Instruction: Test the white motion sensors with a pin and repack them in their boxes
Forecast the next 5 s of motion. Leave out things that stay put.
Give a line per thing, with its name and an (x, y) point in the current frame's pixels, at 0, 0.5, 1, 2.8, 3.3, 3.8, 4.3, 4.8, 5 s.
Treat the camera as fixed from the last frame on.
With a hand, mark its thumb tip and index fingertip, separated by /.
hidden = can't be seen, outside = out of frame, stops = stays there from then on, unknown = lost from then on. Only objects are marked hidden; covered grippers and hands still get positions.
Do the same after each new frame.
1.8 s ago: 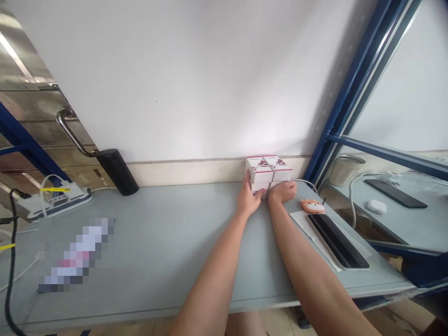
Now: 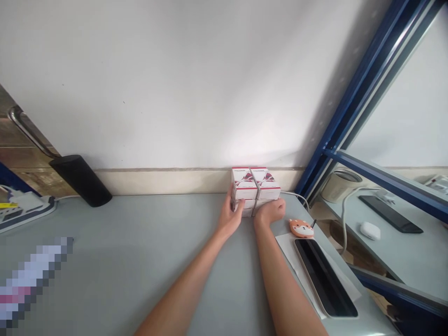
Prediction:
white and red sensor box: (244, 181) (236, 184) (197, 201) (181, 214) (183, 213) (186, 218) (193, 211) stops
left hand: (243, 199)/(234, 183) (234, 196)/(229, 183) (181, 209)/(191, 209) unknown
right hand: (275, 194)/(275, 196) (283, 201)/(282, 194) (212, 208)/(214, 199) (187, 221)/(192, 208) (188, 218)/(192, 202) (195, 219)/(195, 203) (203, 212)/(202, 200) (217, 205)/(210, 194) (220, 205)/(212, 199)

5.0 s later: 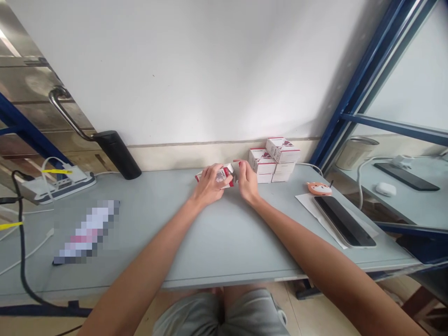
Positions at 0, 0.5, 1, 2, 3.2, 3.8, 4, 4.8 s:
white and red sensor box: (215, 177) (212, 178) (206, 177) (201, 176) (205, 174) stops
left hand: (221, 183)/(232, 178) (219, 180)/(227, 161) (212, 184)/(226, 164) (206, 183)/(220, 164) stops
right hand: (244, 163)/(234, 162) (241, 166)/(233, 163) (234, 180)/(227, 170) (231, 177)/(225, 174) (230, 175)/(230, 172) (240, 172)/(237, 168) (227, 176)/(224, 171) (228, 177)/(227, 179)

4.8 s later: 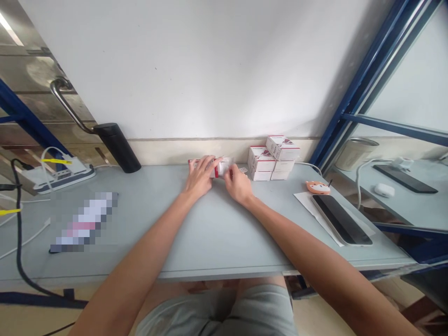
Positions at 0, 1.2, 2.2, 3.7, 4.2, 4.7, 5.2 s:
white and red sensor box: (204, 168) (190, 166) stops
white motion sensor: (223, 168) (226, 170) (221, 167) (252, 149) (214, 173) (219, 177) (213, 196)
clear plastic bag: (225, 167) (226, 169) (222, 167) (228, 173) (228, 177) stops
left hand: (206, 176)/(222, 159) (231, 183)/(227, 161) (228, 172)/(223, 160) (225, 187)/(232, 173) (220, 164)/(222, 165) (219, 167)/(231, 171) (216, 184)/(228, 202)
right hand: (227, 172)/(226, 175) (234, 163)/(238, 151) (221, 176)/(224, 160) (237, 157)/(251, 148) (229, 160)/(223, 170) (233, 152)/(226, 164) (295, 121)/(286, 136)

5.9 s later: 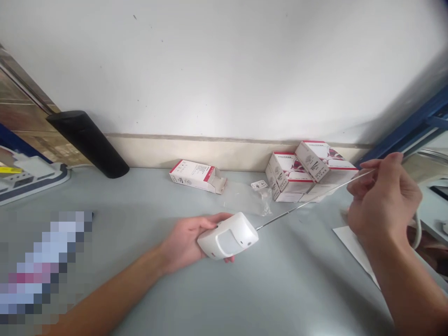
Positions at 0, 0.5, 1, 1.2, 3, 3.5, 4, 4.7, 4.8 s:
white motion sensor: (228, 236) (228, 234) (227, 229) (208, 208) (205, 213) (210, 218) (217, 225) (217, 223) (217, 220)
clear plastic bag: (242, 198) (242, 198) (242, 198) (242, 198) (263, 187) (262, 194) (261, 201) (251, 208) (244, 199)
left hand: (217, 225)/(241, 222) (217, 223)/(236, 219) (213, 214)/(236, 213) (199, 204)/(215, 196) (196, 204)/(213, 201) unknown
right hand: (403, 149)/(367, 172) (297, 195)/(287, 210) (263, 214)/(258, 193) (266, 205)/(273, 188) (297, 189)/(305, 168) unknown

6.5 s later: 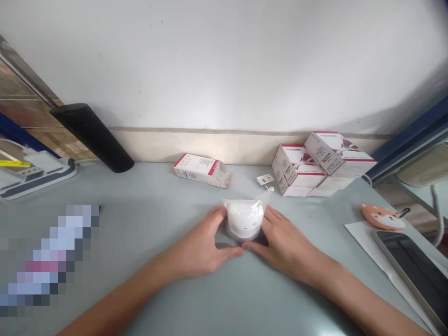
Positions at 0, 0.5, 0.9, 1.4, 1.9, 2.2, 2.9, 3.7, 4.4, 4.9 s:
white and red sensor box: (198, 168) (198, 168) (198, 168) (198, 168) (198, 168) (198, 168) (198, 168) (203, 180) (214, 214) (214, 212)
white motion sensor: (244, 218) (221, 198) (235, 206) (242, 213) (235, 218) (241, 207) (232, 230) (265, 203) (280, 197) (263, 202)
clear plastic bag: (245, 215) (224, 197) (237, 205) (242, 211) (235, 218) (241, 207) (232, 230) (265, 202) (280, 197) (263, 201)
left hand: (244, 249)/(239, 215) (209, 190)/(222, 183) (229, 211)/(229, 185) (232, 226)/(230, 201) (217, 203)/(236, 197) (230, 224)/(234, 243) (232, 211)/(238, 211) (227, 194)/(229, 179) (252, 226)/(247, 186) (252, 227)/(247, 187)
right hand: (244, 246)/(241, 224) (276, 206)/(269, 198) (259, 212)/(262, 207) (272, 198)/(275, 209) (266, 206)/(268, 220) (273, 198)/(268, 209) (241, 266)/(242, 216) (252, 223)/(272, 175) (259, 210)/(290, 176) (267, 220)/(268, 183)

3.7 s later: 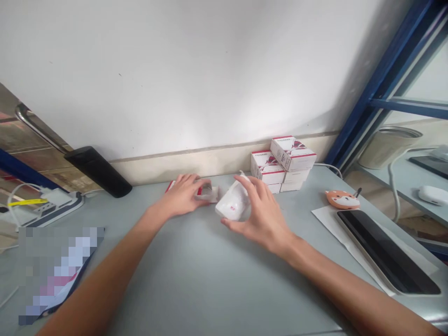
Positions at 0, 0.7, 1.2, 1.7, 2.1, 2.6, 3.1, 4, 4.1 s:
white and red sensor box: (190, 191) (196, 216) (196, 215) (193, 214) (195, 214) (193, 203) (214, 213) (212, 202) (210, 201)
white motion sensor: (234, 201) (243, 194) (230, 200) (223, 200) (218, 212) (217, 214) (216, 216) (209, 206) (208, 205)
clear plastic bag: (234, 200) (243, 194) (230, 199) (224, 199) (219, 212) (218, 213) (217, 215) (211, 205) (209, 204)
left hand: (211, 200)/(212, 188) (231, 223)/(221, 190) (232, 224)/(222, 191) (234, 219)/(215, 187) (234, 224)/(216, 189) (195, 195)/(186, 178) (229, 224)/(218, 208) (222, 211)/(210, 184) (224, 214)/(210, 184)
right hand: (227, 219)/(235, 178) (230, 207)/(248, 176) (236, 214)/(231, 184) (230, 217)/(231, 193) (220, 246)/(211, 215) (248, 200)/(243, 187) (245, 207)/(239, 193) (250, 200)/(244, 184) (249, 201)/(242, 186)

